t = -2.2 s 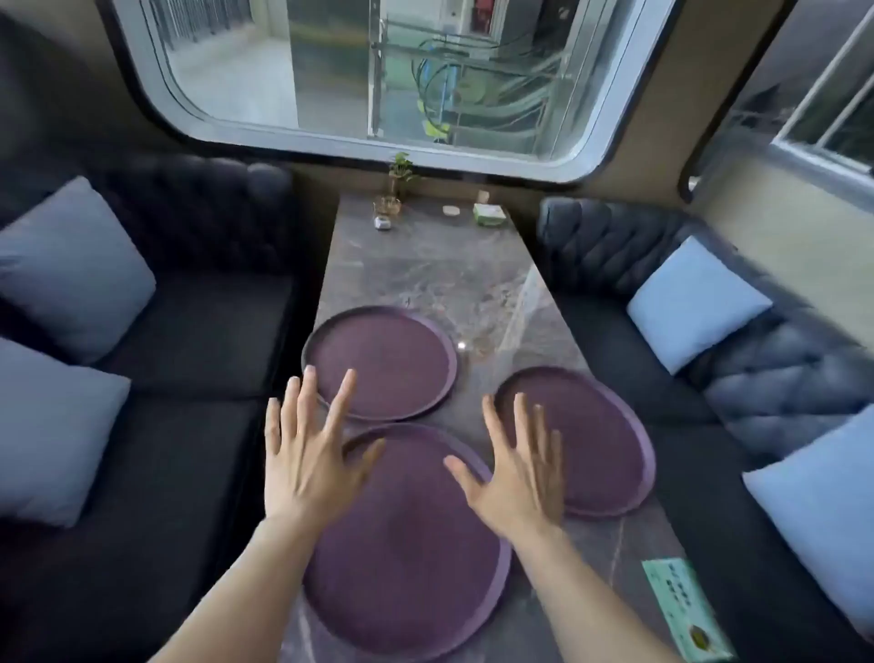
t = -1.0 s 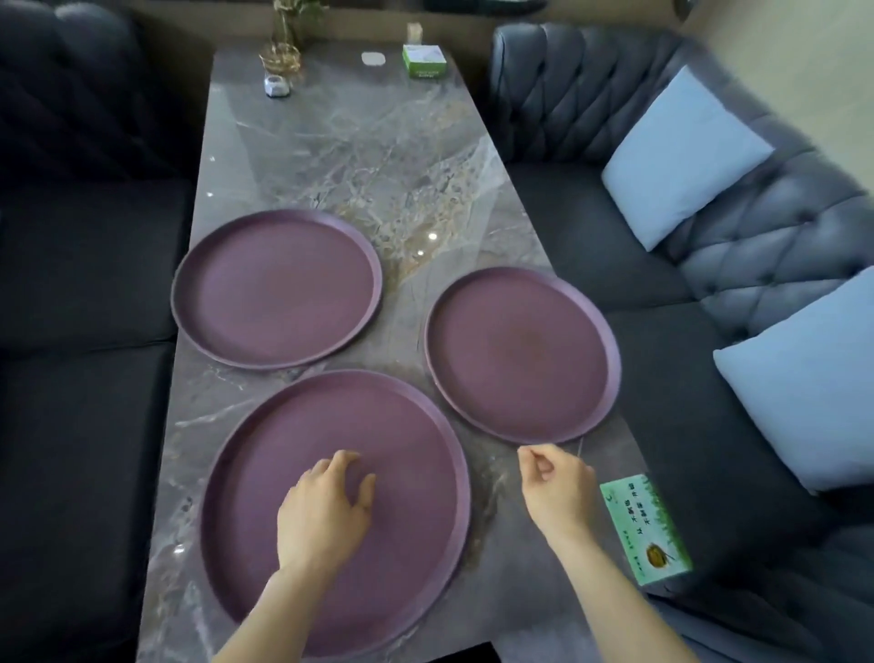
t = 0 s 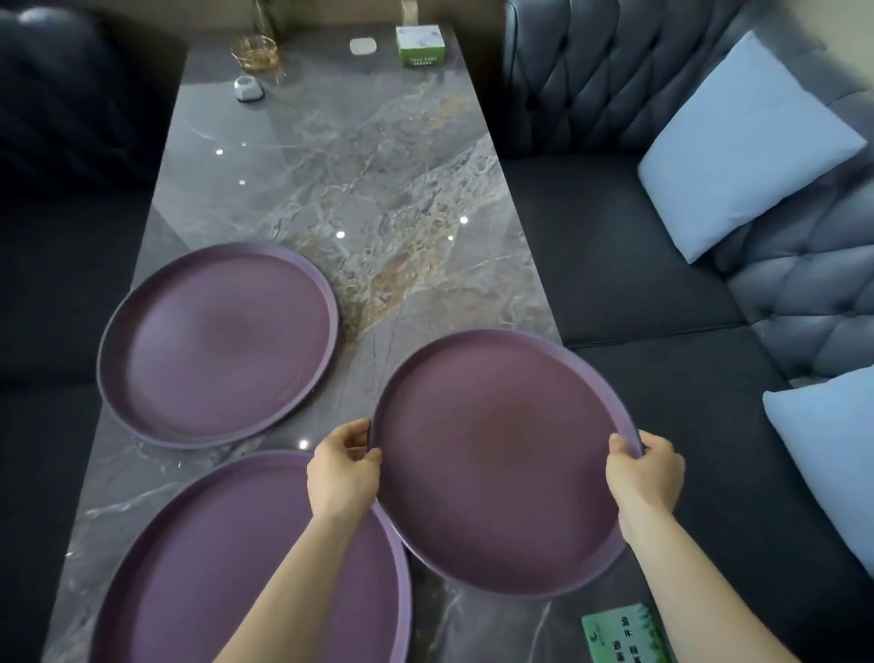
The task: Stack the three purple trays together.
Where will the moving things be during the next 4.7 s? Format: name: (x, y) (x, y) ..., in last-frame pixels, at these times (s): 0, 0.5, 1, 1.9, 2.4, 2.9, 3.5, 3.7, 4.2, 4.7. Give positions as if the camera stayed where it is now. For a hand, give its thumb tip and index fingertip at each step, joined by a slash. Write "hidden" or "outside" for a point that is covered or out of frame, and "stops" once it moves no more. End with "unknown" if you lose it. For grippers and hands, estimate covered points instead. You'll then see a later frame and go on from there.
round purple tray: (504, 461) (372, 556) (332, 582) (364, 567) (374, 568) (374, 568) (374, 568) (374, 568) (374, 568) hidden
round purple tray: (218, 344) (218, 344) (218, 344) (218, 344) (218, 344) (218, 344) (216, 362) (212, 386) (225, 566) (241, 638)
left hand: (372, 458)/(371, 426) (156, 576)/(157, 543) (58, 657)/(69, 616) (78, 641)/(87, 603) (85, 606)/(74, 589) (82, 410)/(70, 408) (95, 413)/(78, 369) (70, 434)/(57, 383) (56, 558)/(43, 519) (74, 630)/(81, 590)
right hand: (617, 437)/(634, 439) (488, 574)/(491, 566) (403, 634)/(402, 626) (401, 631)/(409, 616) (394, 593)/(415, 574) (328, 346)/(350, 328) (315, 314)/(348, 295) (337, 338)/(356, 326) (385, 526)/(393, 509) (399, 623)/(401, 609)

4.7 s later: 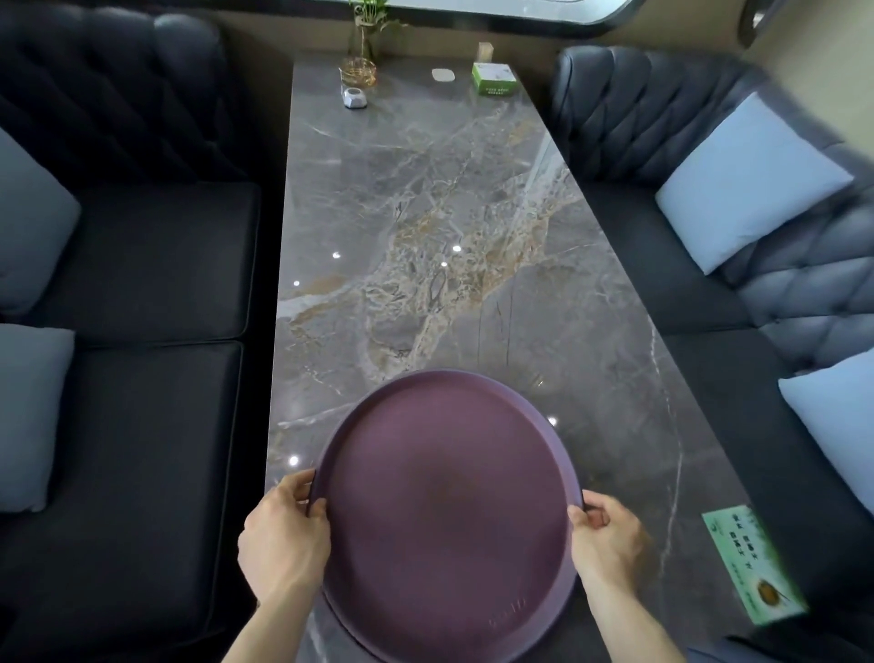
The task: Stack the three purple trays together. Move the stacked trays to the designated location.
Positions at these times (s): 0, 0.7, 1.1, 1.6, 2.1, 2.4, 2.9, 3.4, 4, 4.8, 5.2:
round purple tray: (447, 519) (444, 525) (443, 526) (444, 527) (447, 526) (445, 528) (446, 521) (400, 444) (510, 341) outside hidden
left hand: (320, 501)/(318, 471) (316, 508)/(317, 478) (315, 513)/(316, 487) (316, 512)/(313, 486) (311, 509)/(313, 486) (311, 508)/(313, 485) (341, 495)/(311, 500) (278, 419)/(214, 374) (274, 237)/(177, 170) outside unknown
right hand: (570, 511)/(575, 497) (570, 516)/(573, 505) (571, 517)/(572, 505) (573, 518)/(572, 504) (582, 517)/(581, 507) (575, 520)/(578, 515) (556, 494)/(575, 508) (522, 389)/(567, 365) (772, 271)/(800, 249) unknown

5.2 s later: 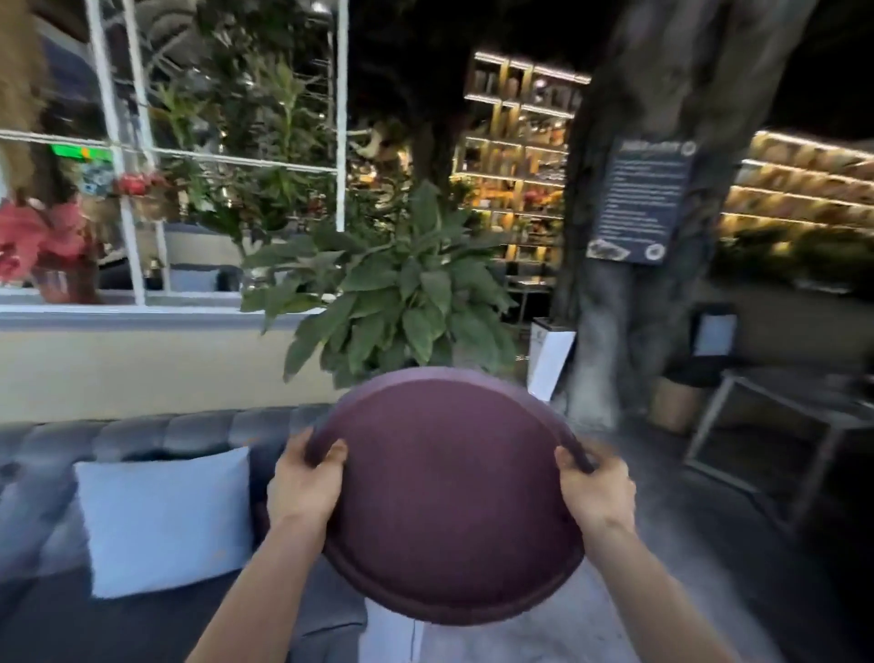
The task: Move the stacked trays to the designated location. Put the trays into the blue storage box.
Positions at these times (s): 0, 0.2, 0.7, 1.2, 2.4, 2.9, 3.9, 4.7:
round purple tray: (448, 492) (569, 533) outside outside outside outside outside outside
left hand: (339, 441)/(331, 433) (459, 453)/(448, 438) outside/(869, 603) outside outside outside outside outside
right hand: (562, 449)/(568, 447) (717, 519)/(740, 519) outside unknown

